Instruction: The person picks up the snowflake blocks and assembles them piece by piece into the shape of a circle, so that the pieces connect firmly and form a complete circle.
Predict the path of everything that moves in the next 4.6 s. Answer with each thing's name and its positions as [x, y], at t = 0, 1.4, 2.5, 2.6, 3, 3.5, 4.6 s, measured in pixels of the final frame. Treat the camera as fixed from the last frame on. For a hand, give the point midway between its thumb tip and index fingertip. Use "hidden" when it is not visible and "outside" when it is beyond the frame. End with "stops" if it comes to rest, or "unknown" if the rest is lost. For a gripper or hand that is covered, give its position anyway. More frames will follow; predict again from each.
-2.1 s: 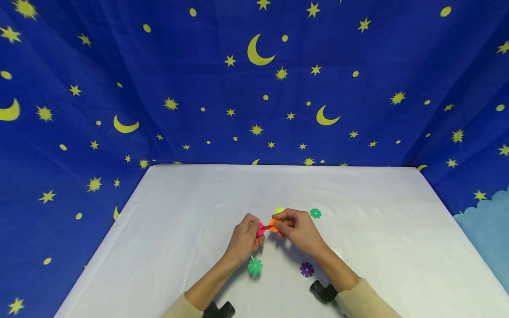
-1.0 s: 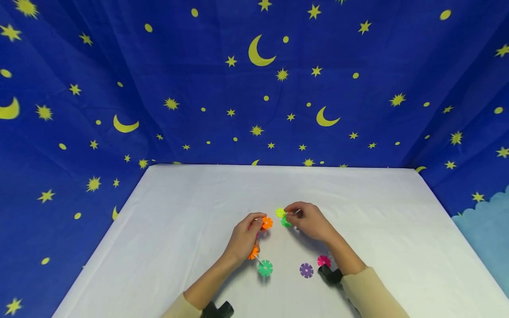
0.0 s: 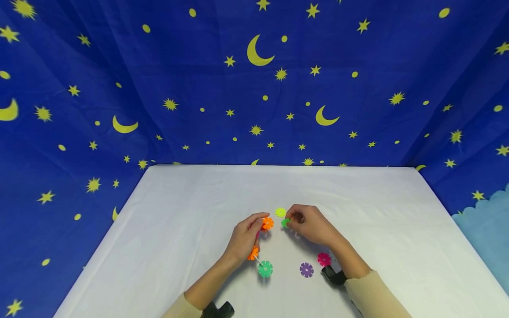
green snowflake block: [285, 223] [276, 223] stops
right hand: [285, 224] [276, 226] [276, 218] [277, 214] stops

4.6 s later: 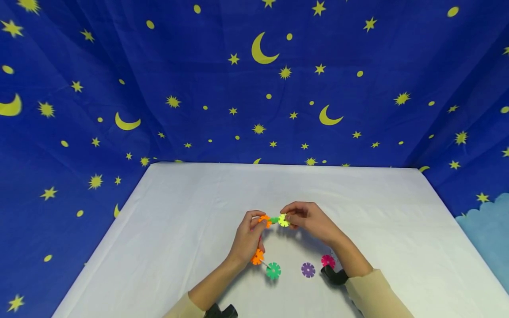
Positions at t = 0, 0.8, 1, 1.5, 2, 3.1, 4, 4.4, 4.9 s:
right hand: [283, 216] [280, 219] [279, 219] [278, 220] [278, 217] [294, 203] [301, 217] [298, 218] [294, 221]

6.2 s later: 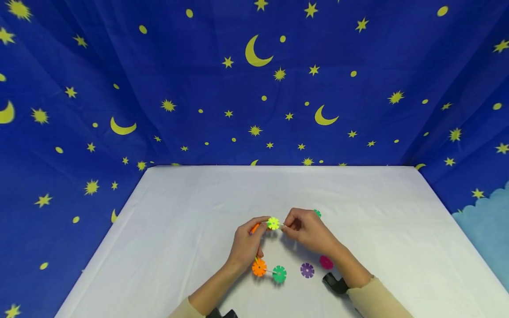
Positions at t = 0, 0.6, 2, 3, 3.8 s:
right hand: [282, 230] [282, 228] [293, 220] [315, 212] [311, 213]

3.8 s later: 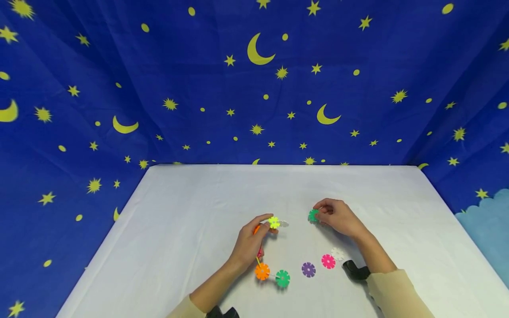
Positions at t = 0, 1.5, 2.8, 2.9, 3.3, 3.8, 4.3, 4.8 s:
teal snowflake block: [313, 216] [291, 226] [288, 227] [287, 227] [287, 225] [287, 225] [286, 226] [289, 223]
right hand: [313, 212] [290, 224] [287, 224] [287, 224] [286, 223] [287, 224] [286, 224] [288, 219]

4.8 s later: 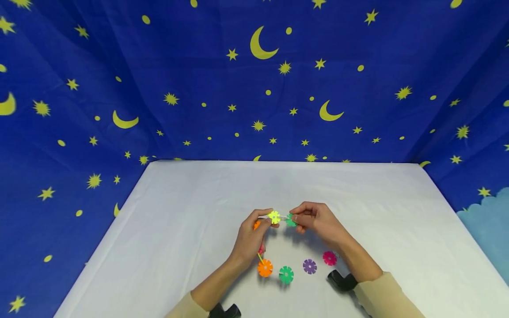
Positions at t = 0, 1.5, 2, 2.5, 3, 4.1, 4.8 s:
neon yellow snowflake block: [274, 217] [265, 224] stops
purple snowflake block: [310, 266] [310, 266] [310, 266] [310, 266] [311, 264] [303, 231] [294, 226]
left hand: [269, 215] [277, 225] stops
right hand: [290, 217] [293, 220] [300, 231] [305, 257] [310, 266] [303, 231] [294, 227]

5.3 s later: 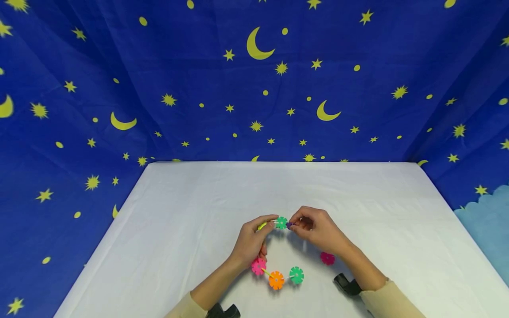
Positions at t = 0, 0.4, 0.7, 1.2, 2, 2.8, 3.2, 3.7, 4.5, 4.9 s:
pink snowflake block: [328, 258] [328, 258] [328, 258] [328, 258] [328, 258] [328, 258] [328, 252] [318, 240] [306, 231] [304, 231]
right hand: [289, 229] [289, 229] [286, 229] [287, 227] [299, 226] [323, 258] [325, 254] [316, 236] [304, 229] [301, 228]

